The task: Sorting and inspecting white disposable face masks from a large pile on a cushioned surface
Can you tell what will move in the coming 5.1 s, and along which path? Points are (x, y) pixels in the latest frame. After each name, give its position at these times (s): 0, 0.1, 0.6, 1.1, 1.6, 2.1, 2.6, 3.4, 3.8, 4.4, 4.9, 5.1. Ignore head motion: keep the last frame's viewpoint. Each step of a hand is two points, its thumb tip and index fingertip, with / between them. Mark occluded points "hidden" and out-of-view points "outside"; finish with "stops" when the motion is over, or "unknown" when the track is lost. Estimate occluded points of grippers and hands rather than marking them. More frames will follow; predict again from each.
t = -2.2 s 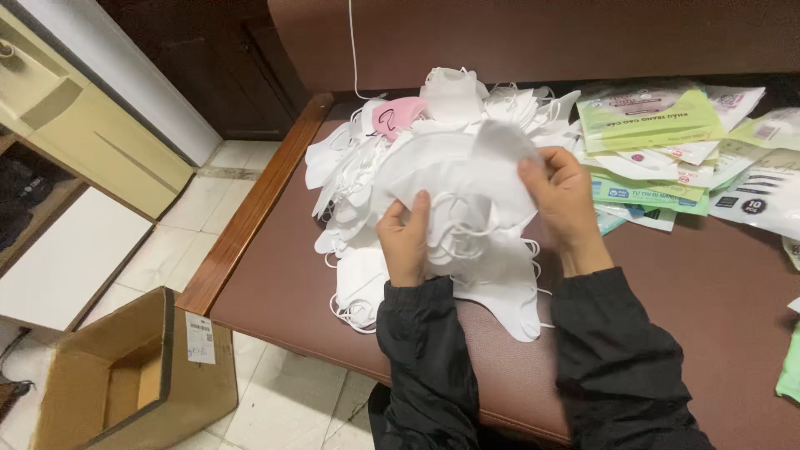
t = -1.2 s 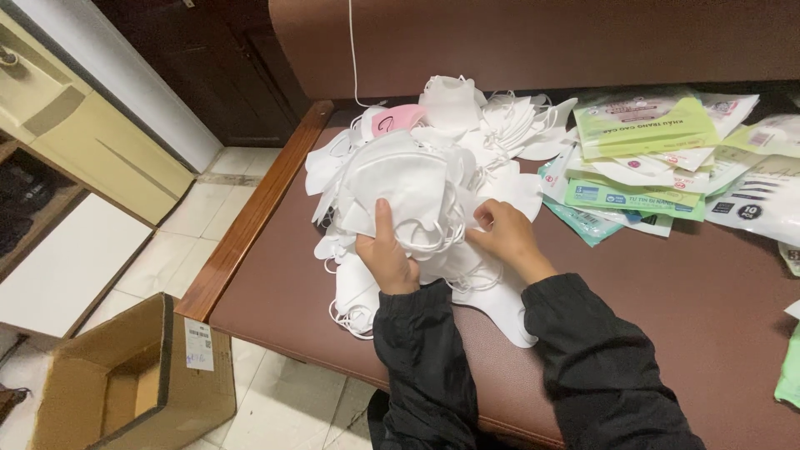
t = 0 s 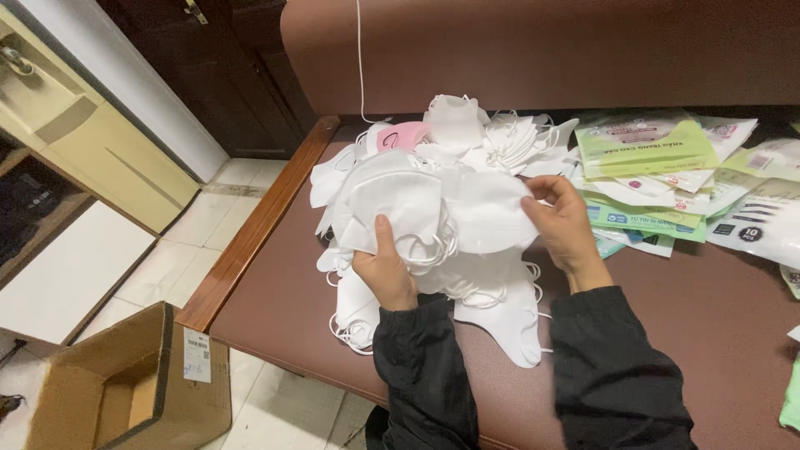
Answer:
stack of white face masks: (398, 210) (405, 213) (439, 209) (459, 231) (391, 231) (398, 222) (443, 232) (396, 217) (393, 216) (417, 218) (441, 221) (374, 218)
white face mask: (490, 212) (510, 208) (486, 237) (476, 250) hidden hidden hidden hidden hidden hidden hidden hidden
white face mask: hidden hidden hidden hidden (461, 236) (519, 179) (458, 231) hidden hidden hidden hidden hidden
white face mask: hidden hidden hidden hidden hidden hidden hidden hidden (464, 259) (499, 199) (447, 216) hidden
left hand: (378, 213)/(365, 208) (388, 217)/(376, 212) (439, 228)/(428, 199) (459, 221)/(457, 237) (363, 221)/(378, 220) (375, 221)/(373, 215) (433, 232)/(424, 223) (376, 223)/(365, 210) (374, 224)/(363, 211) (399, 222)/(389, 212) (430, 221)/(419, 213) (357, 229)/(350, 221)
right hand: (524, 198)/(533, 179) (548, 191)/(558, 167) (518, 195)/(521, 181) (492, 194)/(496, 186) (456, 259)/(472, 220) (529, 191)/(539, 179) (473, 236)/(479, 219) (471, 230)/(480, 212) (462, 248)/(468, 226) (525, 176)/(533, 172) (498, 188)/(499, 187) (464, 220)/(474, 207)

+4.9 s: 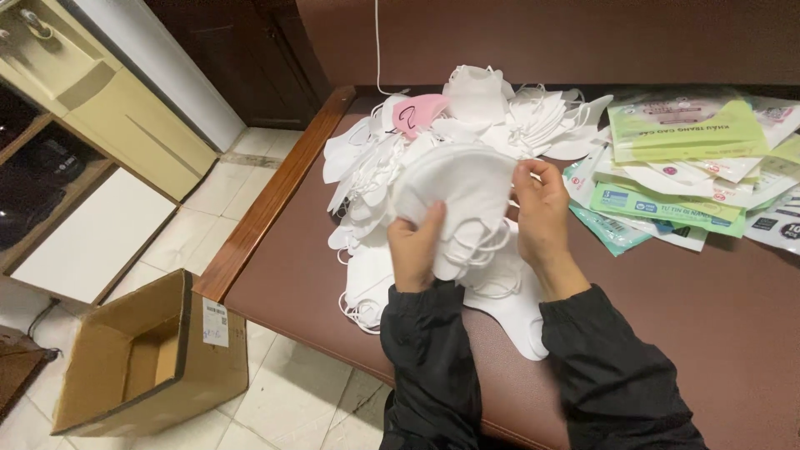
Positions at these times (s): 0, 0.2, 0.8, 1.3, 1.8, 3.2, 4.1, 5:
stack of white face masks: (458, 202) (388, 197) (391, 198) (462, 205) (395, 197) (469, 200) (427, 198) (442, 199)
white face mask: hidden (483, 243) (483, 208) (480, 200) hidden hidden hidden hidden
white face mask: hidden hidden hidden hidden (483, 244) (472, 196) hidden hidden
left hand: (446, 202)/(435, 193) (370, 209)/(363, 199) (375, 202)/(360, 194) (448, 199)/(442, 194) (381, 202)/(367, 198) (484, 209)/(461, 191) (427, 202)/(360, 192) (445, 208)/(371, 180)
right hand: (521, 169)/(523, 167) (482, 202)/(494, 188) (526, 179)/(535, 172) (536, 165)/(544, 162) (479, 218)/(501, 189) (525, 165)/(528, 167) (537, 186)/(547, 187) (546, 162)/(547, 162)

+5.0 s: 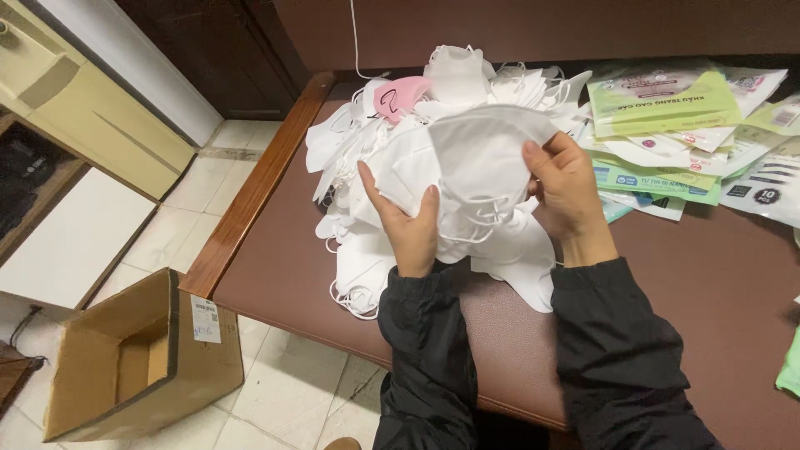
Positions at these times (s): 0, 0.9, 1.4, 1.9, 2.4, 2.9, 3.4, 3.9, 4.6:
stack of white face masks: (425, 181) (438, 182) (444, 182) (428, 179) (430, 184) (437, 186) (434, 185) (441, 190) (449, 186)
white face mask: (488, 156) (448, 179) hidden hidden hidden hidden hidden hidden hidden
white face mask: hidden hidden hidden hidden (521, 153) (481, 158) hidden hidden hidden
white face mask: hidden hidden hidden hidden hidden hidden hidden (517, 158) (454, 186)
left hand: (429, 190)/(353, 164) (443, 191)/(362, 161) (413, 182)/(360, 168) (416, 190)/(343, 174) (419, 189)/(352, 166) (436, 184)/(365, 164) (426, 190)/(346, 167) (424, 211)/(444, 197) (432, 180)/(432, 179)
right hand: (526, 138)/(527, 139) (489, 178)/(493, 158) (505, 157)/(512, 137) (479, 216)/(495, 178) (556, 142)/(559, 140) (516, 149)/(521, 148) (482, 216)/(491, 182) (551, 142)/(555, 139) (489, 157)/(493, 157)

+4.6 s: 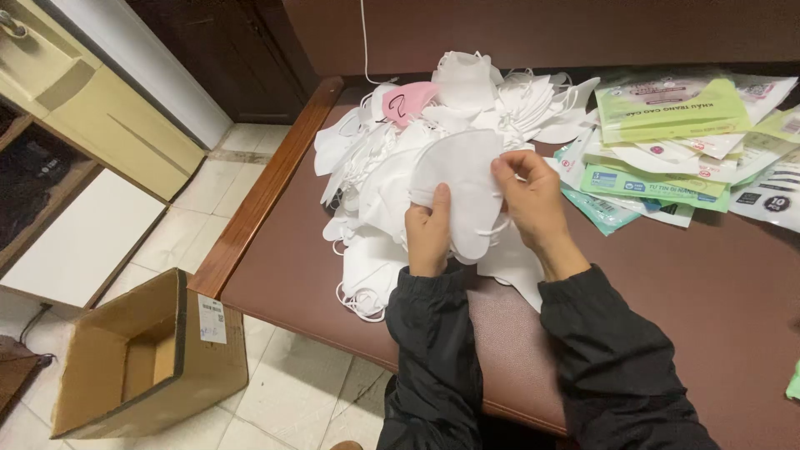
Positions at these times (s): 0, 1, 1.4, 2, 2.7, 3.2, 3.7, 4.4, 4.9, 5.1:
stack of white face masks: (458, 190) (453, 191) (470, 198) (448, 186) (446, 186) (445, 183) (469, 195) (480, 187) (470, 190) (472, 196)
white face mask: hidden (545, 173) (490, 195) hidden hidden hidden hidden hidden hidden hidden
white face mask: hidden hidden hidden (503, 243) (509, 218) (540, 179) (486, 200) hidden hidden hidden
left hand: (440, 184)/(440, 183) (435, 185)/(431, 182) (467, 190)/(455, 185) (428, 193)/(416, 186) (431, 189)/(414, 180) (429, 186)/(424, 180) (455, 191)/(448, 183) (446, 189)/(409, 164) (445, 201)/(444, 185) (466, 191)/(459, 175)
right hand: (498, 161)/(501, 161) (592, 131)/(602, 129) (537, 148)/(545, 148) (500, 216)/(521, 185) (521, 187)/(529, 176) (584, 132)/(596, 119) (523, 146)/(530, 132) (562, 137)/(566, 133) (532, 143)/(537, 138) (528, 145)/(531, 140)

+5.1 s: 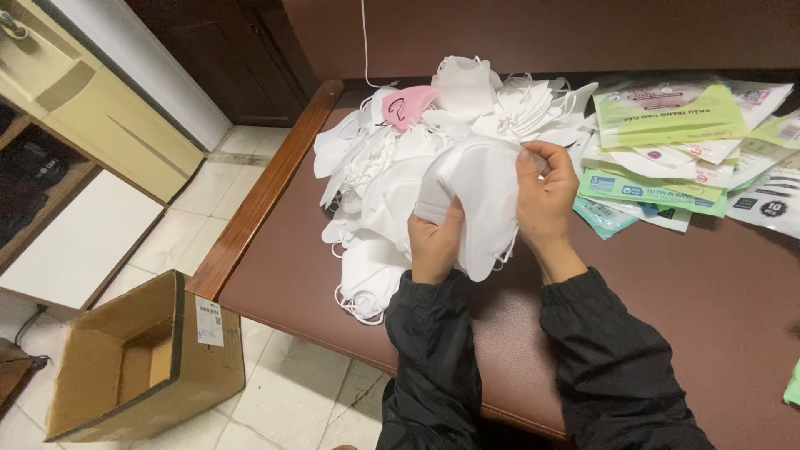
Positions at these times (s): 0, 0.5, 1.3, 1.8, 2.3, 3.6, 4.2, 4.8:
stack of white face masks: (470, 200) (453, 193) (494, 194) (414, 191) (410, 192) (428, 192) (427, 190) (460, 194)
white face mask: hidden hidden hidden (503, 224) (500, 228) (435, 180) hidden hidden
white face mask: hidden hidden hidden hidden hidden hidden (532, 170) (485, 183)
left hand: (464, 195)/(457, 178) (439, 192)/(421, 180) (491, 202)/(475, 168) (419, 195)/(391, 185) (416, 194)/(385, 184) (418, 191)/(386, 181) (411, 190)/(374, 181) (454, 195)/(414, 168)
right hand: (526, 150)/(529, 145) (494, 175)/(510, 150) (547, 157)/(546, 148) (495, 183)/(503, 170) (493, 212)/(502, 195) (477, 221)/(491, 174) (568, 144)/(571, 135) (525, 154)/(528, 146)

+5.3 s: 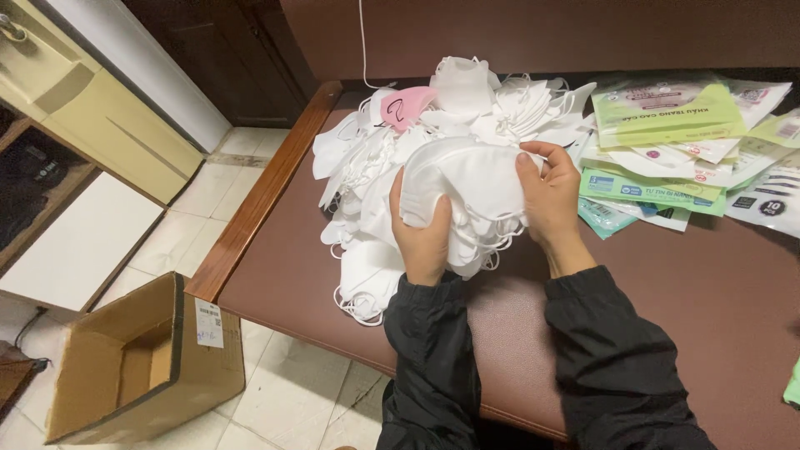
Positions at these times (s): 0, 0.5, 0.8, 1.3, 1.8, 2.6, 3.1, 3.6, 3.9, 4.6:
stack of white face masks: (458, 194) (420, 195) (404, 196) (404, 195) (402, 195) (465, 207) (406, 193) (408, 190) (430, 192) (468, 208)
white face mask: hidden hidden hidden (483, 239) (485, 236) (469, 194) (406, 173) hidden hidden hidden
white face mask: hidden hidden hidden hidden hidden hidden hidden (484, 223) (571, 168) (481, 205)
left hand: (447, 198)/(401, 171) (399, 197)/(373, 182) (383, 201)/(365, 187) (385, 199)/(367, 184) (383, 203)/(364, 188) (473, 202)/(442, 182) (395, 201)/(396, 186) (396, 204)/(381, 190) (410, 199)/(391, 186) (469, 205)/(443, 186)
right hand: (527, 157)/(529, 150) (508, 162)/(509, 152) (467, 221)/(488, 182) (478, 221)/(491, 201) (481, 222)/(491, 208) (491, 183)/(509, 153) (477, 203)/(492, 154) (494, 186)/(497, 177) (615, 130)/(625, 128) (523, 158)/(521, 136)

